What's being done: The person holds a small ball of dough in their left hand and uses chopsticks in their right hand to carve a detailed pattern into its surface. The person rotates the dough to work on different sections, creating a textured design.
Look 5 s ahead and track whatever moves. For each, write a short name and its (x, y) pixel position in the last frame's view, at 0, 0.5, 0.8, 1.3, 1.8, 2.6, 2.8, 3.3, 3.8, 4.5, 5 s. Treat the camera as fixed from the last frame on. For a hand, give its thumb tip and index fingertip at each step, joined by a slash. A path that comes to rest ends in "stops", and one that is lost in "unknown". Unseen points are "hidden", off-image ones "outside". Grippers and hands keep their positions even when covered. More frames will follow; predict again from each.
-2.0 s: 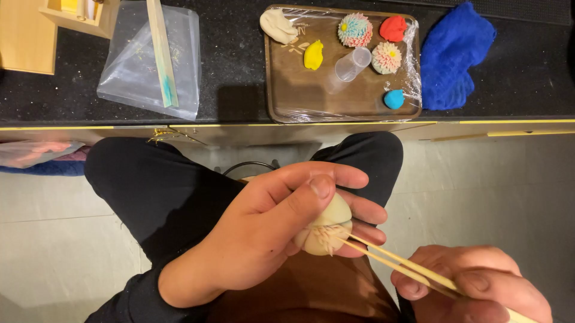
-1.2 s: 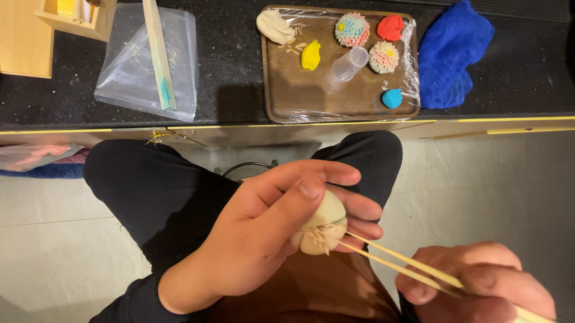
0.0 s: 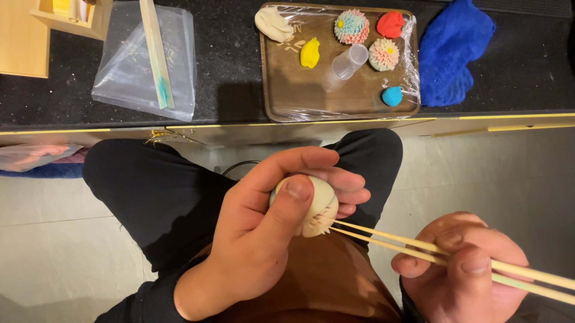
pair of wooden chopsticks: (455, 259) (454, 257) (454, 256) (453, 252) (453, 247) (454, 250) (453, 250) (453, 251) (456, 250) (446, 251) (445, 250)
left hand: (302, 183)/(334, 162) (302, 186)/(334, 163) (299, 186)/(334, 163) (303, 191)/(335, 167) (305, 196)/(335, 168) (304, 193)/(336, 166) (303, 191)/(335, 165) (305, 188)/(335, 163) (305, 183)/(334, 162) (298, 159)/(333, 157) (299, 160)/(335, 158)
right hand: (470, 252)/(445, 245) (465, 248)/(441, 244) (465, 248)/(441, 243) (466, 245)/(440, 243) (463, 237)/(439, 232) (464, 240)/(442, 247) (466, 242)/(442, 242) (470, 245)/(451, 245) (473, 241)/(447, 249) (459, 254)/(439, 241) (457, 253)/(438, 240)

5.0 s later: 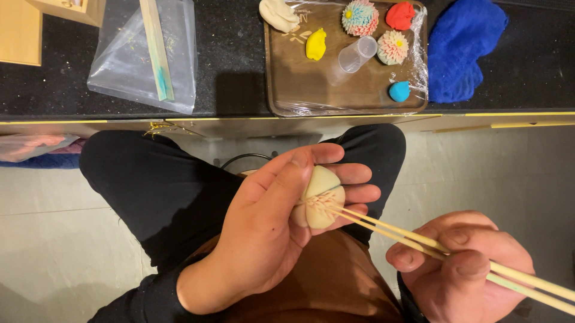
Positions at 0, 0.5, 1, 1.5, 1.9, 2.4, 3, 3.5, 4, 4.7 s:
left hand: (305, 160)/(342, 157) (304, 160)/(342, 158) (303, 160)/(341, 158) (289, 157)/(327, 148) (289, 167)/(324, 149) stops
right hand: (469, 260)/(446, 244) (468, 260)/(447, 245) (466, 257)/(446, 247) (487, 251)/(463, 242) (476, 254)/(450, 244) (466, 247)/(443, 243) (459, 242)/(436, 243) (462, 241)/(437, 241) (464, 241)/(433, 257) (469, 242)/(442, 249)

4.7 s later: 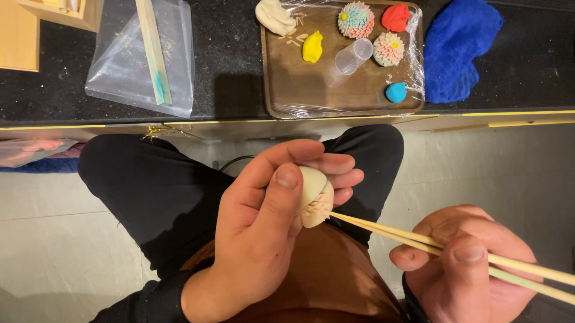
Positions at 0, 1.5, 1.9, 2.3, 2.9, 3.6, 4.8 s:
pale carved dough ball: (313, 196) (322, 219) (323, 221) (323, 222) (321, 223) (318, 216) (317, 218)
pair of wooden chopsticks: (452, 252) (463, 264) (462, 264) (461, 263) (462, 262) (473, 263) (464, 259)
left hand: (287, 173)/(320, 152) (312, 182)/(353, 172) (313, 182)/(355, 174) (313, 182)/(354, 174) (311, 181)/(355, 175) (307, 190)/(343, 168) (306, 196)/(340, 170)
right hand: (464, 242)/(439, 249) (508, 279)/(475, 253) (503, 279)/(474, 252) (502, 277)/(470, 249) (497, 273)/(470, 249) (508, 262)/(474, 252) (481, 248)/(452, 252)

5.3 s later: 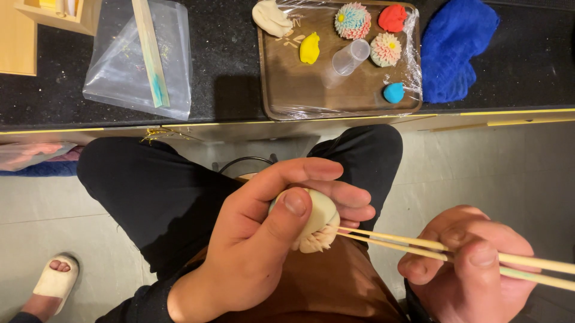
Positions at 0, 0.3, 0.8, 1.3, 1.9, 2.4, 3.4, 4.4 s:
pale carved dough ball: (313, 221) (315, 221) (315, 221) (316, 220) (317, 216) (315, 212) (292, 183) (296, 190)
pair of wooden chopsticks: (458, 255) (457, 251) (458, 252) (461, 255) (463, 256) (465, 257) (477, 125) (533, 204)
left hand: (301, 195)/(339, 172) (302, 197)/(339, 173) (302, 197)/(339, 173) (304, 195)/(341, 172) (303, 190)/(337, 169) (301, 186)/(337, 166) (275, 143)/(310, 145) (275, 143)/(318, 145)
right hand: (472, 245)/(443, 246) (470, 240)/(447, 238) (468, 238)/(443, 245) (475, 245)/(446, 247) (478, 245)/(452, 242) (485, 244)/(423, 271) (478, 111)/(477, 115) outside/(552, 201)

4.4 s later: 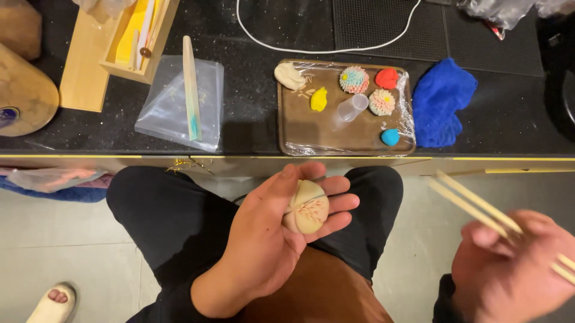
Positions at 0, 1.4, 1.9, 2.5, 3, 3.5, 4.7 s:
pale carved dough ball: (306, 207) (312, 252) (312, 253) (312, 251) (311, 249) (309, 244) (310, 229)
pair of wooden chopsticks: (512, 231) (450, 270) (449, 269) (448, 266) (469, 265) (450, 259) (469, 239)
left hand: (291, 167)/(325, 172) (304, 214)/(350, 208) (304, 216)/(350, 209) (304, 214)/(351, 210) (301, 214)/(344, 206) (301, 219)/(339, 202) (293, 199)/(329, 190)
right hand: (547, 228)/(528, 229) (485, 273)/(449, 259) (483, 272)/(450, 255) (478, 264)/(445, 255) (510, 267)/(473, 255) (472, 253)/(445, 254) (481, 228)/(461, 238)

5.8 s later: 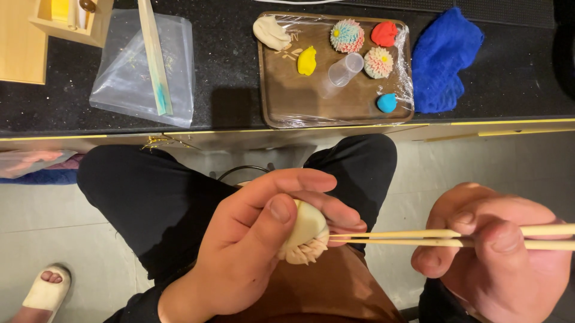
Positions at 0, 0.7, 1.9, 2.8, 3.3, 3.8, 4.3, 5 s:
pale carved dough ball: (304, 232) (304, 235) (303, 234) (304, 237) (305, 235) (306, 233) (306, 230) (288, 191)
pair of wooden chopsticks: (460, 239) (456, 240) (449, 233) (448, 235) (448, 237) (450, 236) (452, 235) (539, 152)
left hand: (287, 202)/(331, 182) (289, 208)/(333, 187) (287, 208)/(332, 186) (290, 210)/(334, 190) (290, 209)/(335, 187) (290, 204)/(334, 186) (291, 200)/(334, 182) (268, 148)/(308, 154)
right hand: (495, 231)/(463, 229) (490, 232)/(454, 228) (475, 222)/(443, 224) (469, 221)/(440, 235) (469, 225)/(439, 226) (471, 224)/(441, 227) (474, 220)/(444, 227) (573, 137)/(542, 139)

